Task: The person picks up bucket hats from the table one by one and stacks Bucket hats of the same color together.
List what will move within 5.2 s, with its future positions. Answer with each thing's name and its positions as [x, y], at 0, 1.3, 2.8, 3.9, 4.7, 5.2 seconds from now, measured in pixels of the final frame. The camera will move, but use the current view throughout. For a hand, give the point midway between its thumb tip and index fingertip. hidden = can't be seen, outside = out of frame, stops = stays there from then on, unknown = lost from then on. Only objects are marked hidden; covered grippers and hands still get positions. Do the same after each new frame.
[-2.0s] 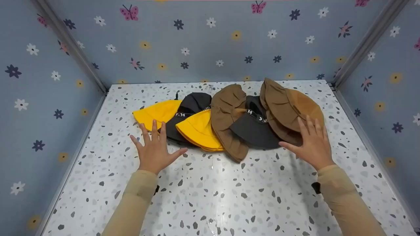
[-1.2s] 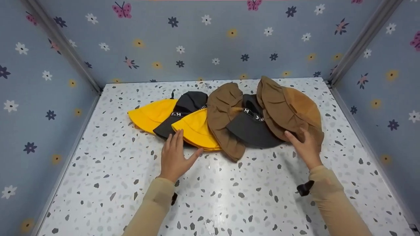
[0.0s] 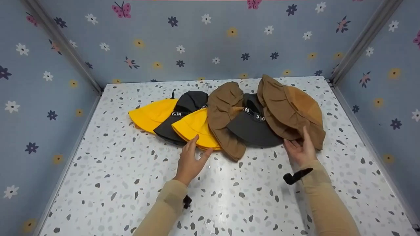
brown bucket hat: [292, 110] [297, 115] [264, 114] [236, 128] [233, 129] [229, 131]
left hand: [200, 139] [205, 139] [203, 129] [205, 128] [208, 136] [205, 137]
right hand: [296, 130] [290, 124] [270, 129] [254, 141] [252, 142] [253, 136]

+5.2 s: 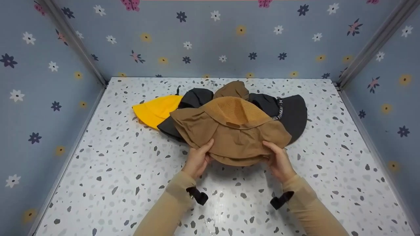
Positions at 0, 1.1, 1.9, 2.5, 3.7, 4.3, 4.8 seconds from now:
brown bucket hat: [234, 130] [227, 134] [222, 137] [211, 143] [193, 159] [188, 164] [185, 168]
left hand: [209, 135] [197, 133] [169, 123] [150, 127] [134, 145] [131, 152] [127, 155]
right hand: [258, 136] [263, 133] [262, 133] [254, 136] [233, 157] [228, 164] [225, 169]

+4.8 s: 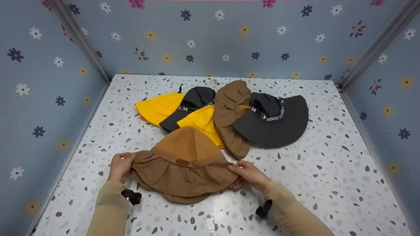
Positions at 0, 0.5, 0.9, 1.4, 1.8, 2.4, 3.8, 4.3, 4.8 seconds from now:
left hand: [129, 151] [128, 153] [127, 152] [125, 154] [124, 154] [126, 155] [126, 155] [133, 144] [149, 133]
right hand: [225, 167] [225, 171] [225, 172] [223, 172] [221, 172] [221, 172] [222, 171] [228, 158] [242, 143]

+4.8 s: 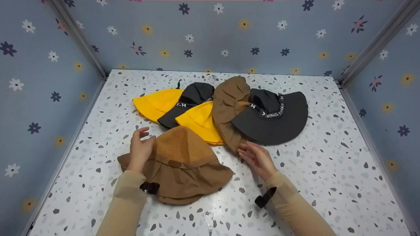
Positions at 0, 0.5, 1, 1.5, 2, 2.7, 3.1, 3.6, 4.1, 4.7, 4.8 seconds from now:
dark gray bucket hat with lettered band: [271, 118] [271, 118] [271, 118] [272, 117] [274, 115] [269, 116] [262, 116] [255, 118] [251, 120] stops
left hand: [146, 129] [162, 124] [174, 128] [178, 129] [177, 129] [183, 128] [191, 128] [201, 123] [207, 123] stops
right hand: [242, 140] [249, 137] [256, 137] [262, 134] [265, 128] [258, 128] [250, 130] [243, 132] [240, 134] stops

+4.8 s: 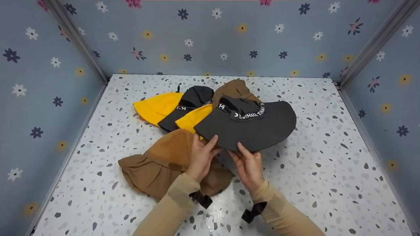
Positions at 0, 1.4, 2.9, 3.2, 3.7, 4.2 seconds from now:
right hand: [237, 136] [247, 134] [246, 137] [245, 137] [246, 138] [257, 133]

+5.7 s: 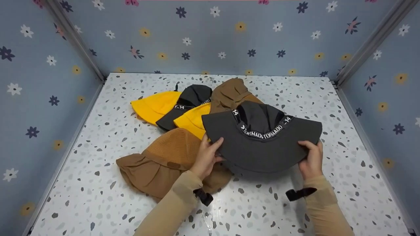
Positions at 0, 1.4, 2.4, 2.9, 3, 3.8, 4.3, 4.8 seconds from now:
dark gray bucket hat with lettered band: [262, 137] [280, 158] [277, 161] [276, 161] [275, 161] stops
brown bucket hat: [234, 97] [234, 97] [234, 97] [234, 97] [239, 109] [234, 107] [230, 108] [230, 107]
left hand: [215, 130] [224, 141] [223, 143] [221, 135] [219, 132] [207, 122] [213, 122] [217, 120]
right hand: [301, 132] [320, 144] [318, 152] [317, 152] [316, 152] [317, 149] [310, 148] [292, 139]

